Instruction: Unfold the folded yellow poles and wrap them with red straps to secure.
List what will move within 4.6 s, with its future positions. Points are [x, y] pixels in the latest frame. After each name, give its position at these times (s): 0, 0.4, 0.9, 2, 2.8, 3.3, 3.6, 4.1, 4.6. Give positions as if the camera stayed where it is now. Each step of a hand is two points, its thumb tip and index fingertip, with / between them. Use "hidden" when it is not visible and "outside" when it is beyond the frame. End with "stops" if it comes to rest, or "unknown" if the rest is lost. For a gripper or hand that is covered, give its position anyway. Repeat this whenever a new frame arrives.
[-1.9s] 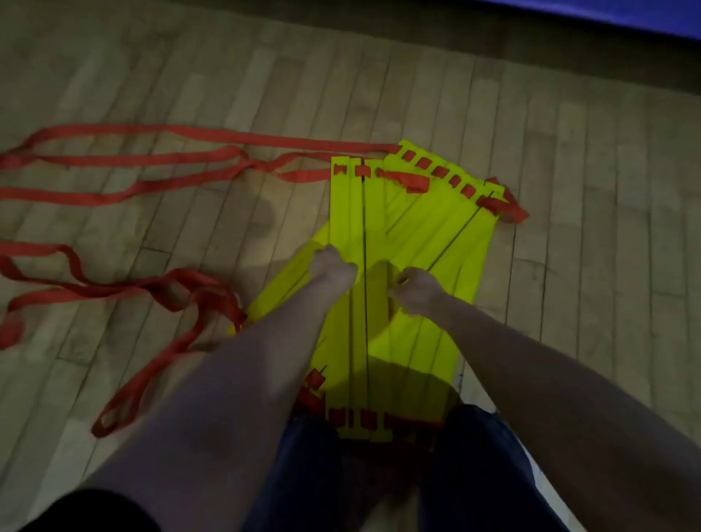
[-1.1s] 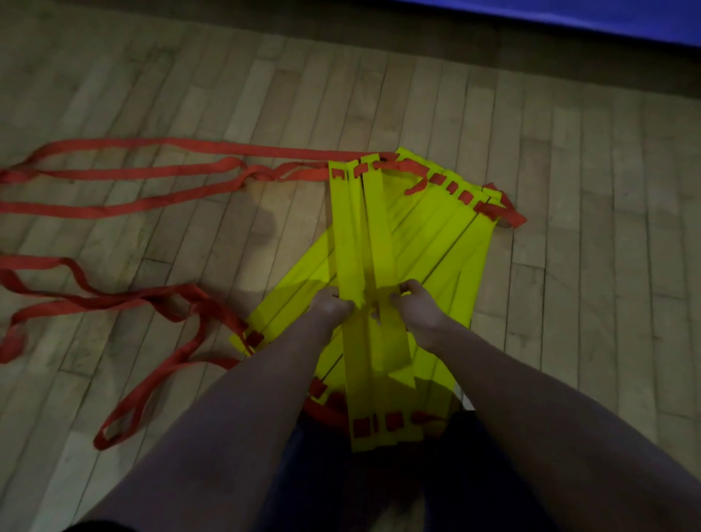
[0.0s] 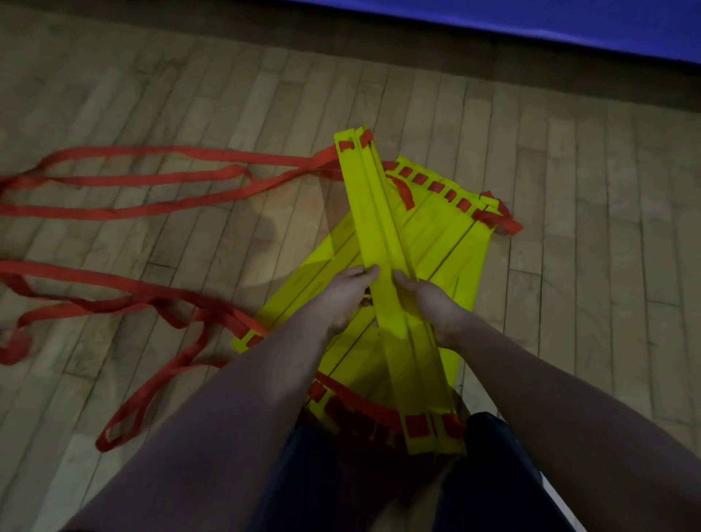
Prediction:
pair of yellow slats: [392, 290] [387, 279] [375, 273] [452, 204] [417, 261] [422, 254] [435, 252] [455, 284] [465, 294]
red wrapping straps: [186, 203] [186, 203] [186, 203] [346, 326] [337, 223] [332, 165] [350, 160] [412, 181] [418, 183]
left hand: [379, 270]/[385, 272] [373, 263]/[368, 262] [365, 261]/[373, 260] [395, 319]/[390, 314] unknown
right hand: [391, 273]/[376, 286] [385, 275]/[384, 279] [365, 254]/[355, 268] [430, 197]/[420, 227] [423, 325]/[434, 329] [430, 313]/[435, 291] [413, 264]/[422, 243] [404, 224]/[422, 193] [406, 236]/[437, 203]

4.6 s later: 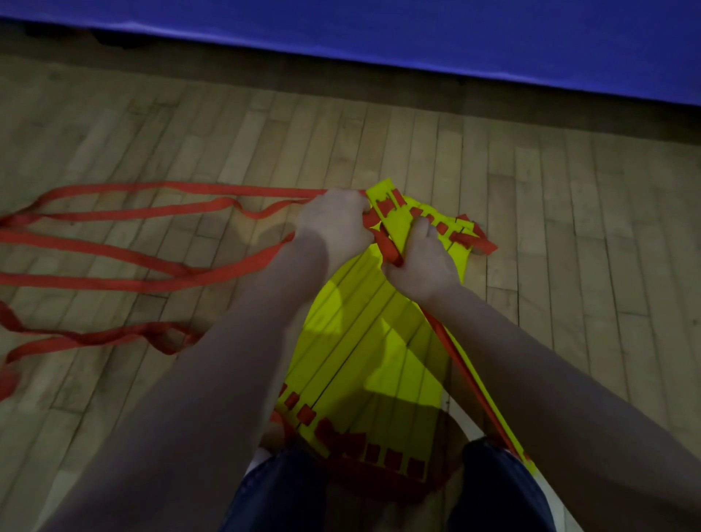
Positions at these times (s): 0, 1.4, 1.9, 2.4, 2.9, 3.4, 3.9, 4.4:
pair of yellow slats: [440, 313] [433, 298] [447, 306] [451, 306] [428, 288] [441, 259] [442, 280] [458, 282]
red wrapping straps: [370, 223] [370, 214] [382, 210] [383, 205] [377, 191] [381, 169] [381, 156] [395, 161]
left hand: [369, 227]/[367, 218] [364, 196]/[368, 220] [380, 194]/[372, 218] [385, 178]/[369, 213] [360, 161]/[357, 194] [383, 165]/[389, 188] [390, 162]/[380, 182] [413, 159]/[393, 179]
right hand: [384, 260]/[412, 229] [384, 252]/[378, 259] [382, 255]/[391, 269] [387, 252]/[391, 244] [372, 247]/[395, 190] [405, 206]/[399, 190] [405, 211]/[394, 213] [426, 193]/[423, 206]

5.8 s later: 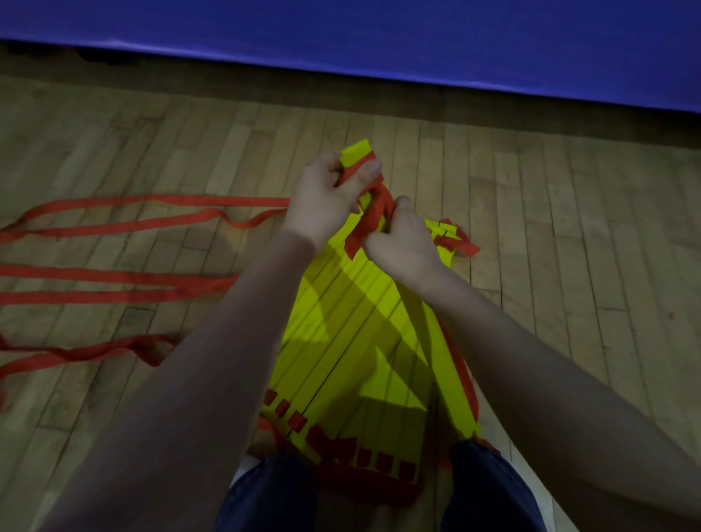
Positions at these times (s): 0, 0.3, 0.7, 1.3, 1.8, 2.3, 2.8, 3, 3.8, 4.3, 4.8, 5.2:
pair of yellow slats: [414, 291] [422, 285] [430, 258] [422, 274] [409, 283] [413, 274] [424, 271] [427, 263] [396, 292] [397, 293] [414, 267] [399, 267]
red wrapping straps: [361, 178] [370, 175] [359, 149] [343, 175] [332, 180] [349, 203] [361, 202] [353, 194] [335, 191] [333, 187] [363, 169] [361, 162]
left hand: [376, 164]/[362, 179] [366, 181]/[364, 177] [363, 156]/[351, 174] [371, 168]/[344, 214] [353, 174]/[343, 202] [366, 198]/[364, 219] [380, 221]/[375, 229] [362, 207]/[345, 215] [342, 195]/[334, 212] [342, 176]/[337, 208] [355, 191]/[346, 202] [345, 179]/[345, 192]
right hand: [368, 234]/[385, 218] [375, 247]/[396, 212] [378, 213]/[386, 193] [383, 234]/[372, 223] [349, 267]/[361, 212] [390, 239]/[386, 211] [398, 235]/[395, 220] [386, 233]/[394, 216] [371, 249]/[371, 227] [354, 250]/[370, 208] [390, 214]/[384, 211] [377, 192]/[363, 200]

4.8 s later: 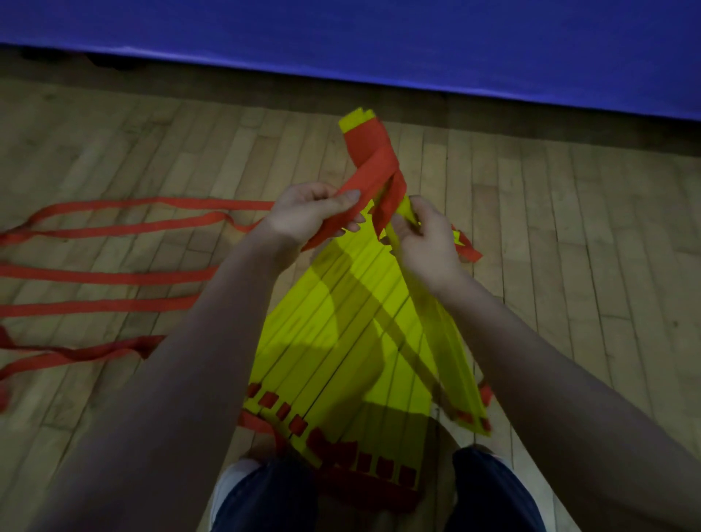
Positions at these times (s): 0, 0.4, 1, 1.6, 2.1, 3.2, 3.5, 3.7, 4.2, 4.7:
pair of yellow slats: [416, 272] [402, 272] [391, 271] [370, 266] [381, 276] [397, 255] [402, 254] [401, 261] [397, 266] [366, 256]
red wrapping straps: [367, 176] [365, 168] [349, 162] [334, 165] [341, 164] [374, 190] [377, 188] [382, 191] [395, 185] [347, 169]
left hand: [359, 196]/[350, 207] [349, 185]/[349, 198] [369, 175]/[361, 182] [357, 176]/[331, 177] [372, 179]/[343, 185] [368, 200]/[370, 206] [380, 202]/[373, 206] [388, 201]/[379, 199] [401, 195]/[388, 172] [371, 185]/[342, 175]
right hand: [394, 219]/[388, 216] [381, 198]/[366, 206] [380, 167]/[347, 210] [352, 231]/[367, 211] [357, 243]/[363, 213] [394, 210]/[381, 196] [394, 172]/[378, 192] [396, 173]/[370, 192] [419, 149]/[365, 212] [382, 181]/[356, 214]

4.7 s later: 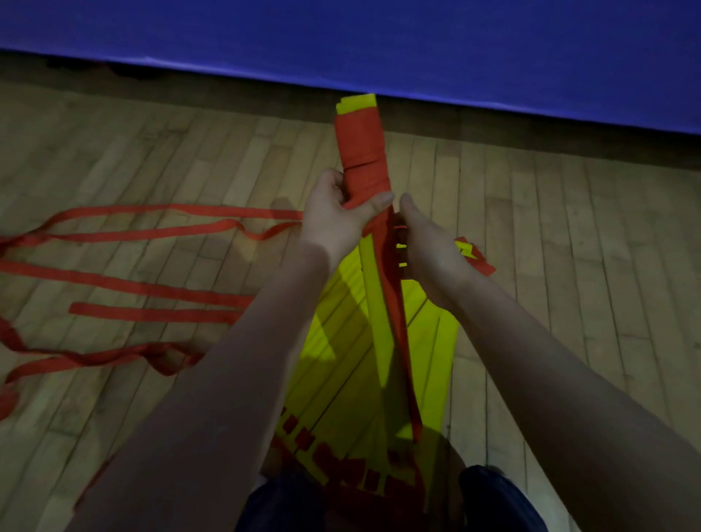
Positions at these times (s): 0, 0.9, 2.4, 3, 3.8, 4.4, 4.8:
pair of yellow slats: [381, 269] [427, 270] [415, 255] [419, 256] [406, 262] [393, 269] [393, 260]
red wrapping straps: [365, 181] [391, 207] [400, 202] [401, 207] [381, 207] [372, 203] [346, 178]
left hand: [388, 198]/[359, 187] [405, 214]/[388, 210] [402, 220]/[392, 224] [395, 213]/[393, 238] [374, 210]/[371, 220] [366, 208]/[365, 209] [340, 188]/[343, 193]
right hand: [400, 194]/[373, 227] [413, 212]/[406, 212] [390, 242]/[421, 199] [399, 239]/[424, 210] [381, 239]/[386, 218] [370, 239]/[364, 244] [359, 261]/[383, 207]

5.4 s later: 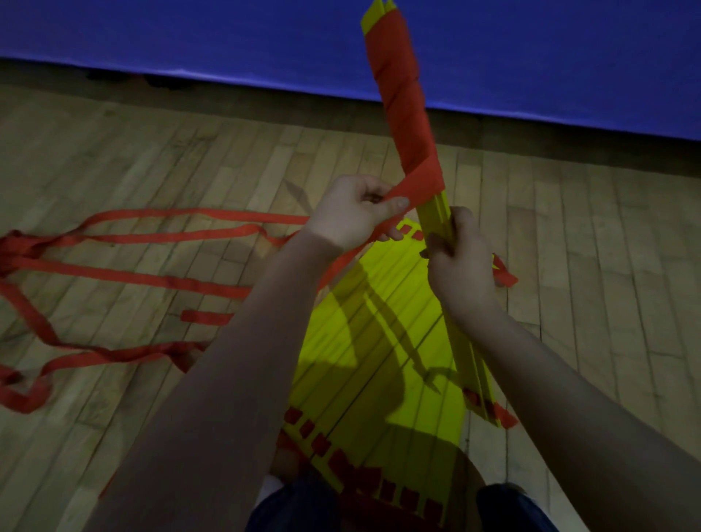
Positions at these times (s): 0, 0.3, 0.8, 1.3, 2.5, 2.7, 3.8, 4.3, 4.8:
pair of yellow slats: [436, 219] [425, 226] [429, 230] [431, 243] [435, 213] [432, 219] [422, 195] [468, 165] [469, 191]
red wrapping straps: [411, 184] [405, 182] [409, 186] [410, 183] [411, 177] [405, 180] [405, 153] [447, 64] [440, 155]
left hand: [403, 203]/[403, 208] [396, 190]/[392, 201] [395, 201]/[385, 210] [420, 193]/[408, 212] [412, 181]/[405, 198] [403, 184]/[388, 203] [423, 137]/[404, 179] [486, 35]/[438, 107] [457, 180]/[466, 181]
right hand: [433, 238]/[428, 219] [417, 237]/[418, 220] [418, 235]/[407, 219] [432, 182]/[389, 238] [425, 232]/[449, 191] [421, 234]/[442, 199] [405, 216]/[397, 205] [434, 199]/[474, 154] [440, 259]/[441, 214]

